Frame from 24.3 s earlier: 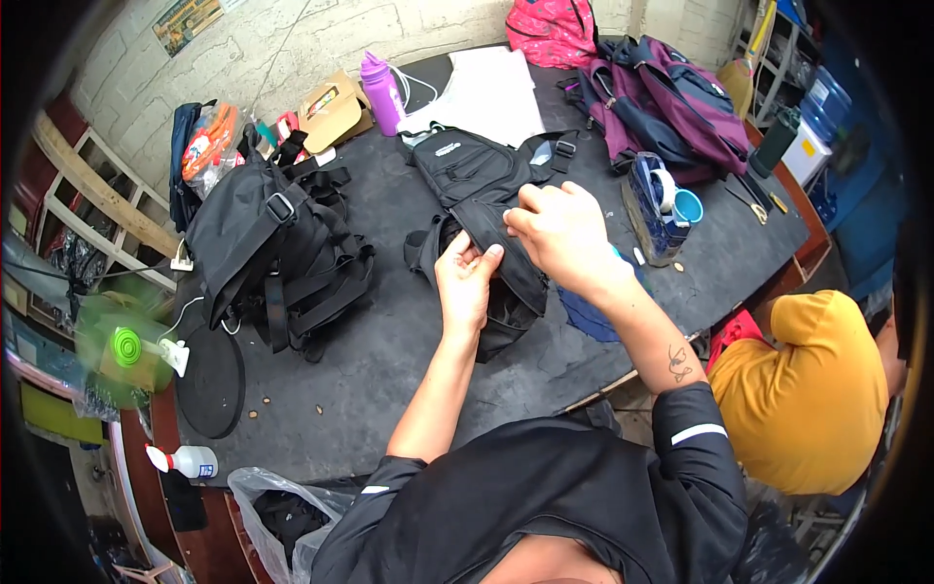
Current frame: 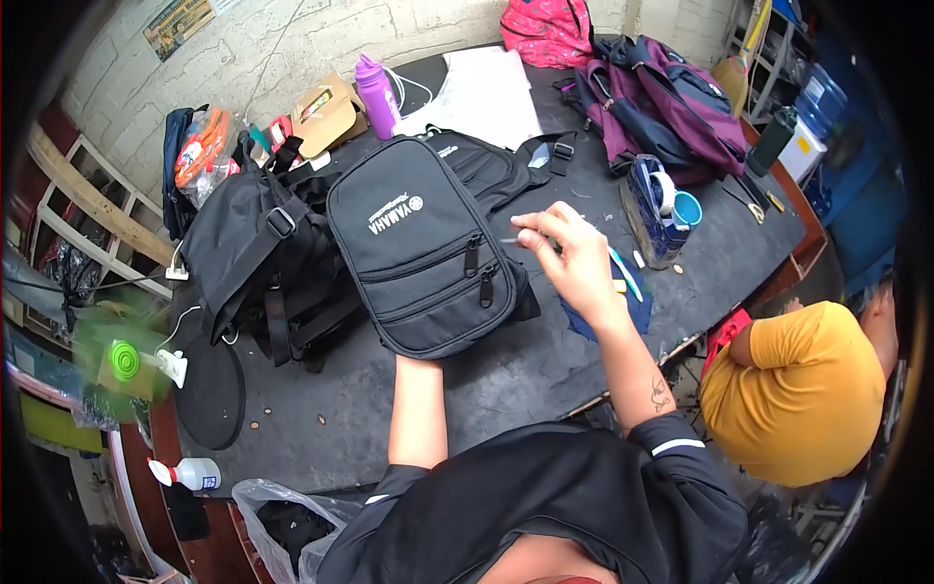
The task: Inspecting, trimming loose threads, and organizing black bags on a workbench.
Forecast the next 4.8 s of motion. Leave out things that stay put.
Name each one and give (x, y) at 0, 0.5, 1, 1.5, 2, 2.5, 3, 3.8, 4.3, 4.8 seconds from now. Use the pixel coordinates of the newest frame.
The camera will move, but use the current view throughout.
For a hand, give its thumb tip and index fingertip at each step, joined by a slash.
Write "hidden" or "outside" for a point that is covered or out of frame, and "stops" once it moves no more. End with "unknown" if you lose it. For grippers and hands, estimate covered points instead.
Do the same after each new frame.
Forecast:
black Yamaha leg bag: hidden hidden (471, 245) (491, 240) (480, 244) (486, 224) (453, 253) (476, 309) (480, 361) (475, 360)
green-handled thread snips: (522, 241) (539, 257) (554, 271) (587, 250) (588, 290) (579, 268) (551, 303) (542, 208) (554, 270) (552, 264)
right hand: (523, 236)/(529, 229) (522, 260)/(527, 248) (545, 244)/(539, 262) (556, 249)/(560, 248) (613, 239)/(579, 287) (568, 252)/(568, 255) (530, 296)/(529, 306) (505, 226)/(509, 223) (528, 274)/(529, 268) (530, 261)/(530, 275)

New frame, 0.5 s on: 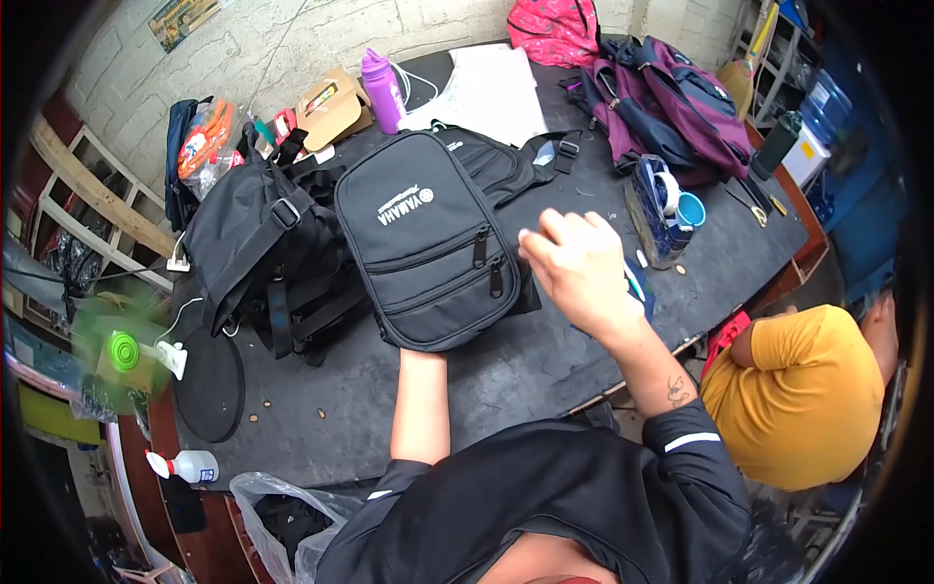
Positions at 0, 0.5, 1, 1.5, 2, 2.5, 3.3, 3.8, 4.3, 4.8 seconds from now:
black Yamaha leg bag: hidden (476, 240) (496, 236) (484, 239) (491, 219) (457, 248) (479, 305) (482, 357) (477, 356) (475, 353)
green-handled thread snips: (544, 254) (558, 268) (592, 248) (592, 288) (583, 266) (554, 300) (547, 204) (558, 267) (556, 261) hidden
right hand: (527, 256)/(532, 244) (550, 241)/(543, 259) (561, 246)/(565, 245) (617, 238)/(583, 285) (572, 249)/(572, 252) (533, 292)/(532, 303) (510, 222)/(515, 219) (531, 271)/(533, 265) (534, 258)/(534, 272) (559, 280)/(555, 267)

